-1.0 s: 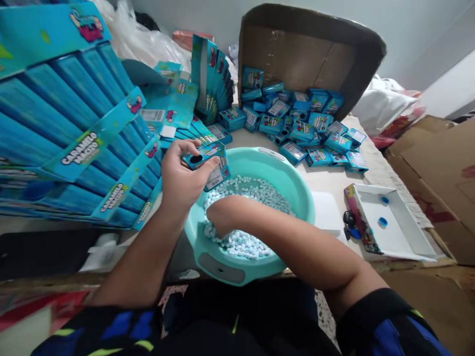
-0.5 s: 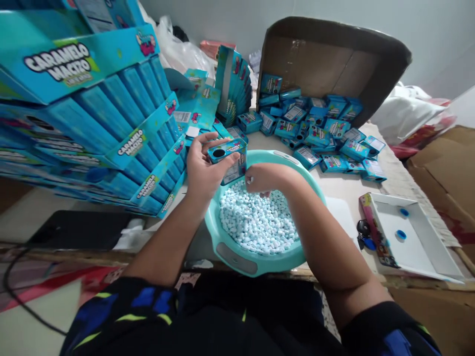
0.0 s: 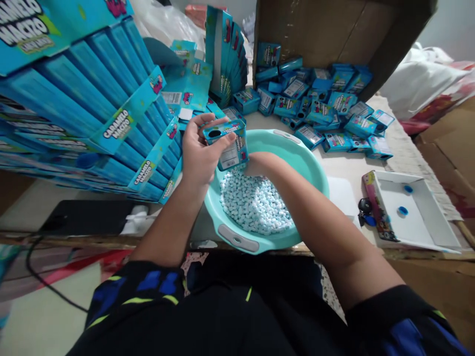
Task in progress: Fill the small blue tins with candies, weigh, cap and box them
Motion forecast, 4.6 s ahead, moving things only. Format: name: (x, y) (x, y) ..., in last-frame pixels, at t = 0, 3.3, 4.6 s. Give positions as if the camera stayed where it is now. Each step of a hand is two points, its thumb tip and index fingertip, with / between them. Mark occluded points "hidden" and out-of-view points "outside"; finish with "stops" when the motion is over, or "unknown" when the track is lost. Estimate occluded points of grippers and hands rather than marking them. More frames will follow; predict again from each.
small blue candy tin: (229, 142) (233, 147) (239, 161)
left hand: (237, 136)/(215, 119) (245, 138)/(237, 130) (257, 166)/(252, 154)

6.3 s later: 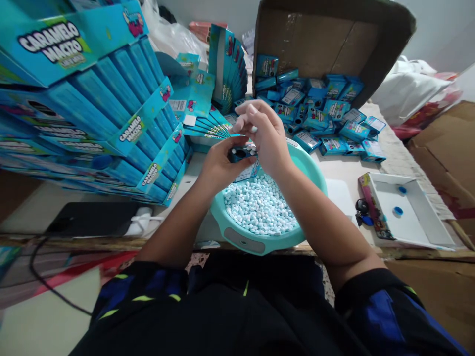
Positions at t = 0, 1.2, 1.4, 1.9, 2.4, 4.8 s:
small blue candy tin: (243, 161) (239, 155) (238, 153) (237, 158) (238, 161) (228, 152)
left hand: (256, 160)/(250, 145) (251, 147)/(229, 137) (253, 149)/(232, 133) (252, 152)/(236, 131) (252, 152)/(237, 131) (244, 151)/(232, 135)
right hand: (245, 102)/(240, 120) (243, 129)/(244, 142) (240, 131)/(242, 145) (237, 136)/(241, 151) (232, 139)/(237, 152) (223, 141)/(213, 138)

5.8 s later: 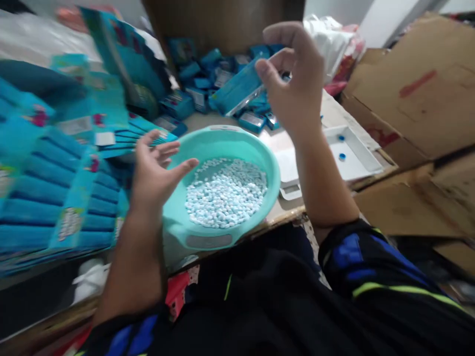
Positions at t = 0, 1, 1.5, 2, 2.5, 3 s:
small blue candy tin: (239, 88) (303, 150) stops
left hand: (204, 164)/(164, 135) (220, 202)/(214, 190) (257, 180)/(261, 165) (246, 185)/(248, 185) (299, 141)/(298, 143) (300, 142)/(300, 144)
right hand: (263, 63)/(254, 41) (341, 177)/(334, 167) (336, 185)/(330, 178) (326, 186)/(322, 183) (324, 187)/(324, 177) (321, 185)/(319, 177)

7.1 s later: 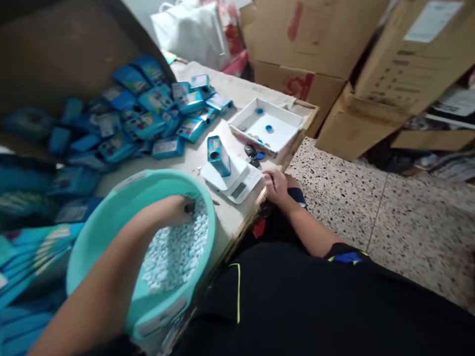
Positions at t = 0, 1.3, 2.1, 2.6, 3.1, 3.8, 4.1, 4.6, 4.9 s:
left hand: (186, 219)/(187, 221) (199, 159)/(203, 157) (203, 157)/(213, 148) (190, 223)/(183, 218) (172, 232)/(169, 229) (172, 237)/(171, 232) (174, 233)/(173, 231) (166, 214)/(165, 213) (187, 176)/(188, 173)
right hand: (264, 175)/(260, 175) (264, 181)/(261, 185) (265, 184)/(261, 186) (262, 189)/(253, 184) (217, 218)/(217, 221) (225, 165)/(211, 159) (250, 166)/(239, 157) (263, 162)/(261, 156) (262, 163)/(257, 161)

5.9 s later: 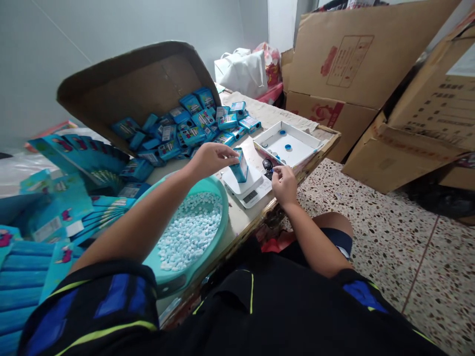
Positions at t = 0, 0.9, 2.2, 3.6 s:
left hand: (241, 161)/(238, 157) (240, 160)/(239, 156) (205, 198)/(204, 199) (159, 234)/(156, 222)

